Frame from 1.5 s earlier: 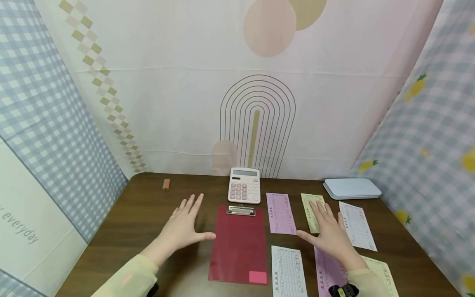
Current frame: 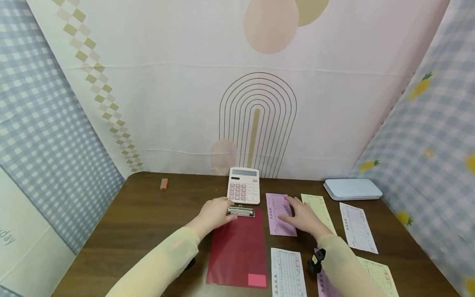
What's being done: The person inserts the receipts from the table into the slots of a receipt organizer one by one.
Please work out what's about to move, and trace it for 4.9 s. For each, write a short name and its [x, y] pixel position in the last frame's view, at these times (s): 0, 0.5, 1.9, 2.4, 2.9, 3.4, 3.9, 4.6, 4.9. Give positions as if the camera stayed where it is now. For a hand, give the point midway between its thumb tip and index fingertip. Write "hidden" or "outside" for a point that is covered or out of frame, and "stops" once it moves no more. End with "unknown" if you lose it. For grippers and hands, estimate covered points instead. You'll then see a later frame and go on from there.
pink receipt: [281, 214] [281, 214] [275, 212] [278, 214] [279, 214] [282, 215] [289, 213] [281, 217] [266, 225]
right hand: [283, 205] [283, 198] [283, 198] [287, 197] [292, 203] [299, 206] [308, 204] [301, 212] [285, 219]

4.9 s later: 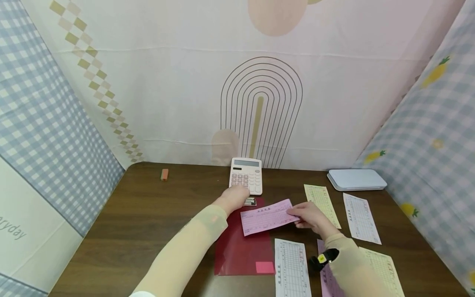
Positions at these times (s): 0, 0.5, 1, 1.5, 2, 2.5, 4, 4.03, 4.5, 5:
pink receipt: [269, 217] [254, 220] [246, 219] [245, 218] stops
right hand: [288, 211] [274, 215] [265, 215] [262, 213] [263, 213] [265, 212] [264, 209] [264, 209] [264, 210] [271, 210]

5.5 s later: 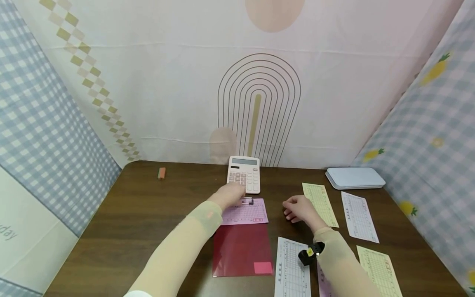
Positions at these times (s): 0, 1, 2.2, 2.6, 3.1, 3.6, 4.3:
yellow receipt with torn edge: [320, 205] [320, 205] [319, 205] [318, 206] [315, 206] [313, 209] [306, 205]
right hand: [285, 205] [321, 198] [320, 188] [321, 190] [320, 190] [321, 192] [327, 197]

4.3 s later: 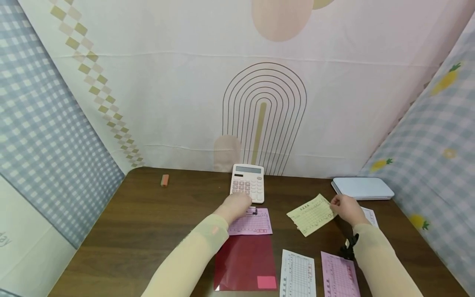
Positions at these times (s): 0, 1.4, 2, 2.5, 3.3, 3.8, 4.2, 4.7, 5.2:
yellow receipt with torn edge: [312, 215] [309, 221] [310, 218] [306, 212] [287, 224] [274, 231] [266, 239] [250, 236] [245, 234]
red clipboard: [245, 248] [244, 248] [243, 250] [243, 250] [243, 249] [242, 251] [237, 255] [243, 258] [242, 255]

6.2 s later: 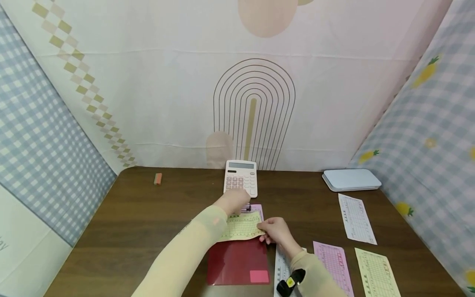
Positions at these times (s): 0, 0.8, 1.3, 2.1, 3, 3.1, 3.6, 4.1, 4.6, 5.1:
yellow receipt with torn edge: [240, 227] [239, 226] [239, 224] [240, 222] [241, 219] stops
right hand: [259, 226] [259, 225] [260, 224] [260, 220] [263, 218] [263, 218] [262, 217] [263, 217] [263, 218] [271, 219]

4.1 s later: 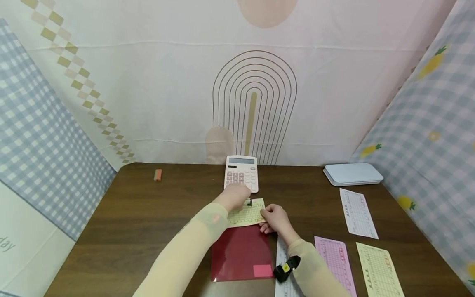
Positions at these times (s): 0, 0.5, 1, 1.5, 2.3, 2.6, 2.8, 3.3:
right hand: [263, 213] [264, 214] [272, 215] [286, 215] [321, 215] [332, 216] [336, 215] [351, 212]

